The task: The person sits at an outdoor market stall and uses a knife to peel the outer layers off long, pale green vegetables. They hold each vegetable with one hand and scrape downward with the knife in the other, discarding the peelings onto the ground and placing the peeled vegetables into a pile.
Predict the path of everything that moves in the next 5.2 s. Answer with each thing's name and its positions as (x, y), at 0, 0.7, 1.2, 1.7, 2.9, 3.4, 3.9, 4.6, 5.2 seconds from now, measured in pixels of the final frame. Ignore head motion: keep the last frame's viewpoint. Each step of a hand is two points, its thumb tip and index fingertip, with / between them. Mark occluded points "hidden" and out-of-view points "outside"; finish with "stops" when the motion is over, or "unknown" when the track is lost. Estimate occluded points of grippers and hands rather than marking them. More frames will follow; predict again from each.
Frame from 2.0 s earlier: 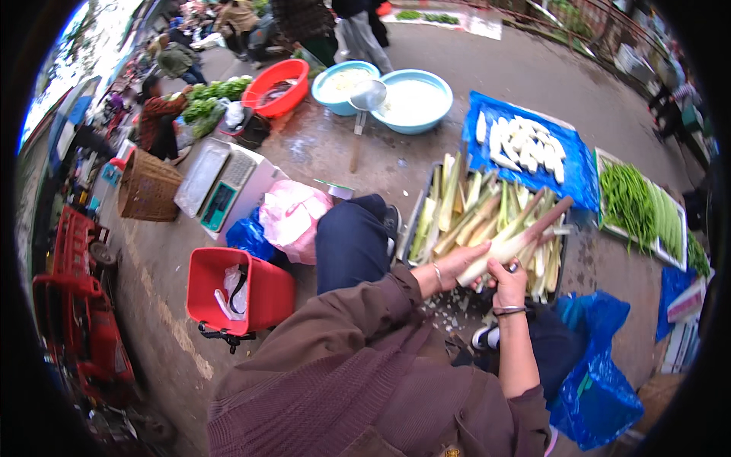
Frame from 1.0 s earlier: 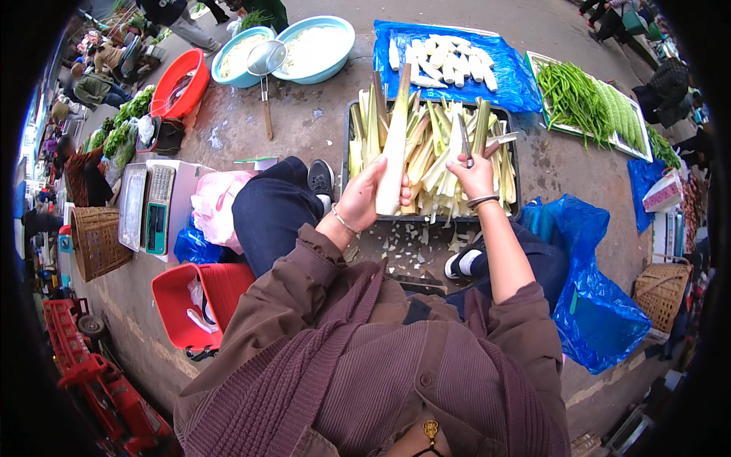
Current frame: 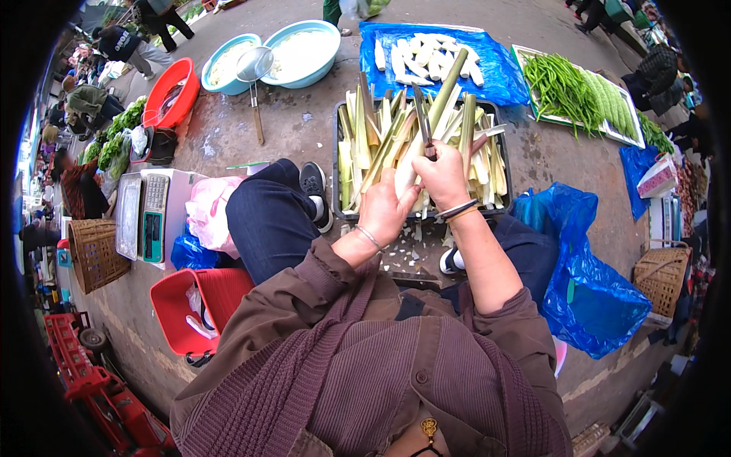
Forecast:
pale bamboo shoot: (413, 158) (413, 156) (390, 190) (381, 162) (403, 157) (411, 148) (414, 157) (405, 172) (406, 165)
small knife: (424, 123) (436, 167) (513, 156) (462, 127) hidden hidden (424, 192) (420, 196) (417, 199)
bunch of pale husks: hidden hidden hidden hidden hidden hidden (470, 130) (458, 137) (448, 122)
left hand: (418, 188)/(396, 180) (402, 178)/(419, 186) (370, 230)/(393, 242) (383, 178)/(387, 181) (394, 184)/(405, 194) (395, 173)/(394, 177) (401, 170)/(404, 178) (390, 167)/(417, 183) (399, 176)/(395, 176)
right hand: (414, 156)/(415, 156) (423, 153)/(419, 140) (517, 119)/(515, 119) (450, 145)/(458, 145) (407, 163)/(404, 157) (406, 152)/(409, 150) (424, 149)/(425, 146) (421, 151)/(422, 152) (413, 152)/(416, 150)

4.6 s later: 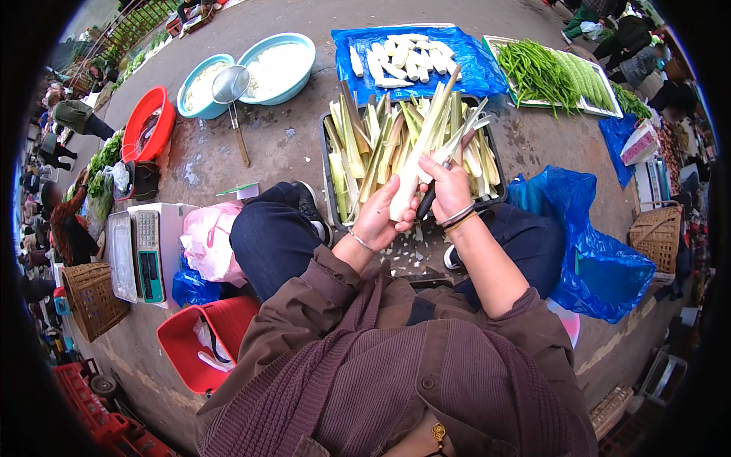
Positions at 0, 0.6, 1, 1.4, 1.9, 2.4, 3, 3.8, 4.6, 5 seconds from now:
pale bamboo shoot: (410, 177) (407, 170) (387, 167) (380, 171) (381, 172) (385, 178) stops
small knife: (427, 199) (424, 203) (432, 201) (457, 173) (434, 124) (392, 142) (389, 151) (393, 147) (390, 148) (401, 141)
bunch of pale husks: (457, 137) (445, 123) (448, 124) (432, 119) hidden hidden hidden hidden hidden hidden
left hand: (395, 174)/(422, 187) (403, 182)/(397, 182) (396, 181)/(374, 167) (371, 164)/(386, 170) (370, 163)/(397, 170) (385, 178)/(400, 176) (393, 181)/(382, 174) (400, 185)/(389, 181) (401, 184)/(381, 171) (395, 177)/(390, 169)
right hand: (423, 155)/(423, 155) (414, 157)/(416, 154) (437, 144)/(432, 143) (429, 138)/(435, 137) (435, 139)/(440, 142) (400, 162)/(409, 167) (397, 168)/(403, 177) (394, 168)/(405, 168) (393, 168)/(404, 174) (400, 163)/(410, 169)

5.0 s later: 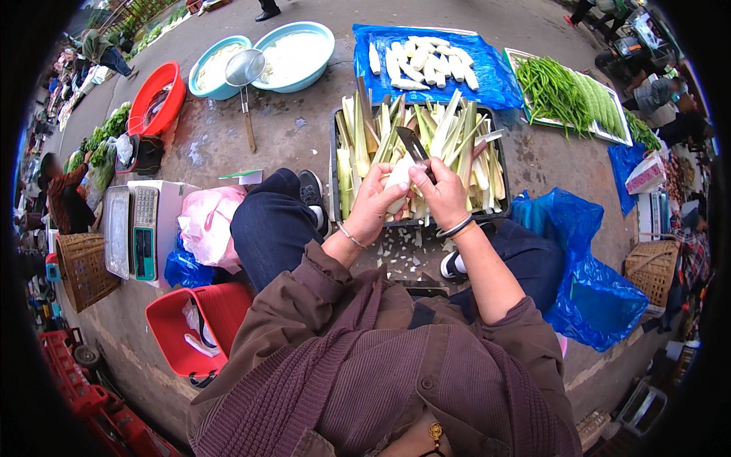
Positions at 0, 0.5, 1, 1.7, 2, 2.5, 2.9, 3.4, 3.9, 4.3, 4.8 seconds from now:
pale bamboo shoot: (399, 179) (395, 176) (395, 179) (403, 180) (397, 174) (390, 164) (395, 172) (394, 173) (392, 166) (394, 171) (394, 173)
left hand: (405, 184)/(400, 174) (408, 188)/(390, 167) (409, 190)/(390, 166) (401, 183)/(402, 162) (404, 186)/(395, 157) (395, 181)/(383, 155) (403, 184)/(401, 167) (405, 187)/(401, 169) (396, 186)/(384, 160) (398, 189)/(390, 159) (403, 186)/(395, 163)

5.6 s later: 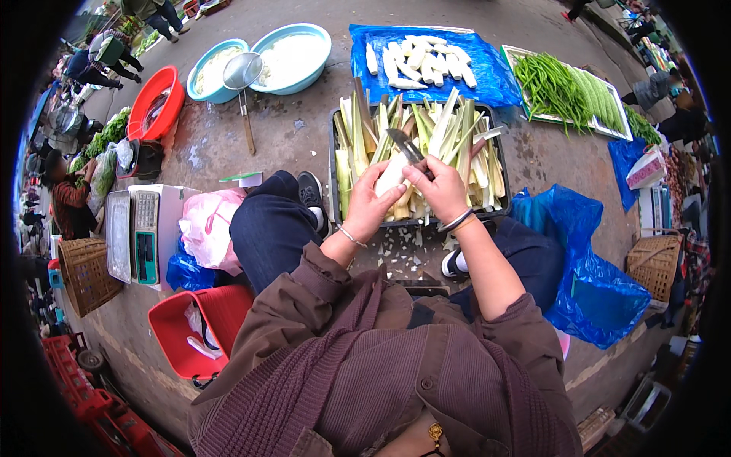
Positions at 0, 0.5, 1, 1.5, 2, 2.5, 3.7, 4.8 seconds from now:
pale bamboo shoot: (392, 174) (375, 159) (371, 163) (404, 166) (656, 292) (540, 369) hidden hidden
small knife: (407, 147) (445, 207) (444, 212) hidden hidden hidden hidden hidden
large blue plastic bag: (589, 272) (589, 272) (589, 272) (589, 272) (589, 272) (589, 272) (558, 241) (570, 256)
left hand: (404, 186)/(395, 166) (370, 164)/(387, 152) (362, 169)/(390, 150) (411, 179)/(405, 159) (437, 222)/(440, 207) (412, 230)/(414, 227) (416, 246)/(415, 243) (413, 248)/(413, 243)
right hand: (406, 170)/(417, 178) (437, 170)/(438, 161) (438, 170)/(437, 171) (443, 173)/(427, 170) (653, 319)/(649, 292) (589, 367)/(591, 370) (574, 263)/(567, 266) (577, 287)/(583, 288)

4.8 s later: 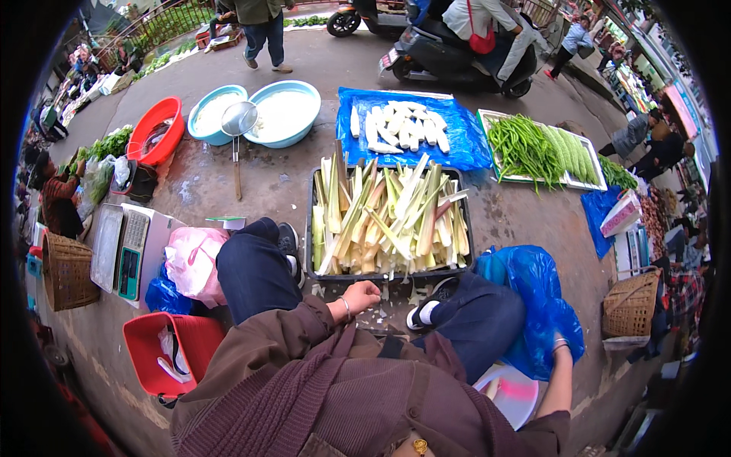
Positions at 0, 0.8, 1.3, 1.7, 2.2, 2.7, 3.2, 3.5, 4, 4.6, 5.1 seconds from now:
thick green bamboo shoot: hidden (392, 202) (381, 208) (368, 214) (309, 219) (324, 215) (389, 242) (400, 229) (397, 224) (380, 234) (378, 229)
olive-yellow husk: hidden hidden hidden (398, 195) (375, 220) (363, 216) hidden hidden hidden hidden hidden
left hand: (377, 299)/(377, 295) (372, 240)/(377, 225) (362, 224)/(366, 215) (349, 219)/(366, 222) (296, 225)/(316, 227) (333, 228)/(332, 231) (379, 241)/(397, 258) (390, 247)/(386, 246) (383, 245)/(380, 242) (357, 242)/(377, 255) (374, 266)/(371, 256)
right hand: (545, 334)/(551, 335) (380, 230)/(389, 232) (375, 242)/(378, 244) (378, 242)/(376, 238) (367, 248)/(371, 253) (368, 243)/(377, 237) (406, 232)/(407, 238) (409, 238)/(407, 239) (399, 238)/(399, 236) (389, 253)/(387, 246) (386, 257)/(387, 258)

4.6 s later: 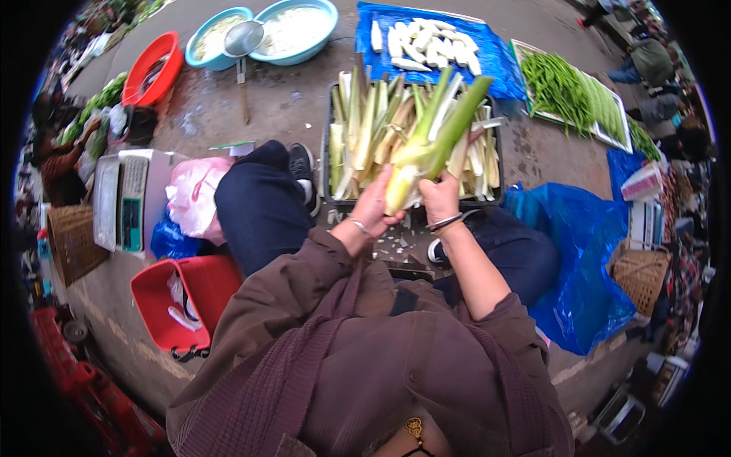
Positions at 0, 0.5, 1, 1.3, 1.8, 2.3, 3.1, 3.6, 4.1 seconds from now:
small knife: hidden (431, 158) (486, 175) (473, 157) (409, 153) (405, 158) (417, 264) (426, 269) (429, 116)
thick green bamboo shoot: (412, 157) (409, 151) (372, 124) (361, 128) (368, 142) (368, 142) (361, 105) (375, 102) (421, 120)
green husk strip: (459, 120) (443, 119) (491, 150) (489, 129) (449, 123) (440, 129) (458, 137) stops
left hand: (386, 165)/(408, 180) (404, 193)/(399, 181) (357, 153)/(382, 152) (369, 163)/(364, 160) (379, 163)/(364, 150) (376, 169)/(362, 155) (365, 138)/(353, 129) (376, 133)/(359, 120) (407, 162)/(401, 151)
right hand: (420, 179)/(418, 170) (416, 183)/(417, 184) (470, 192)/(468, 192) (463, 167)/(467, 170) (405, 175)/(437, 135) (409, 177)/(424, 139) (405, 232)/(402, 226) (415, 241)/(407, 236) (404, 140)/(408, 141)

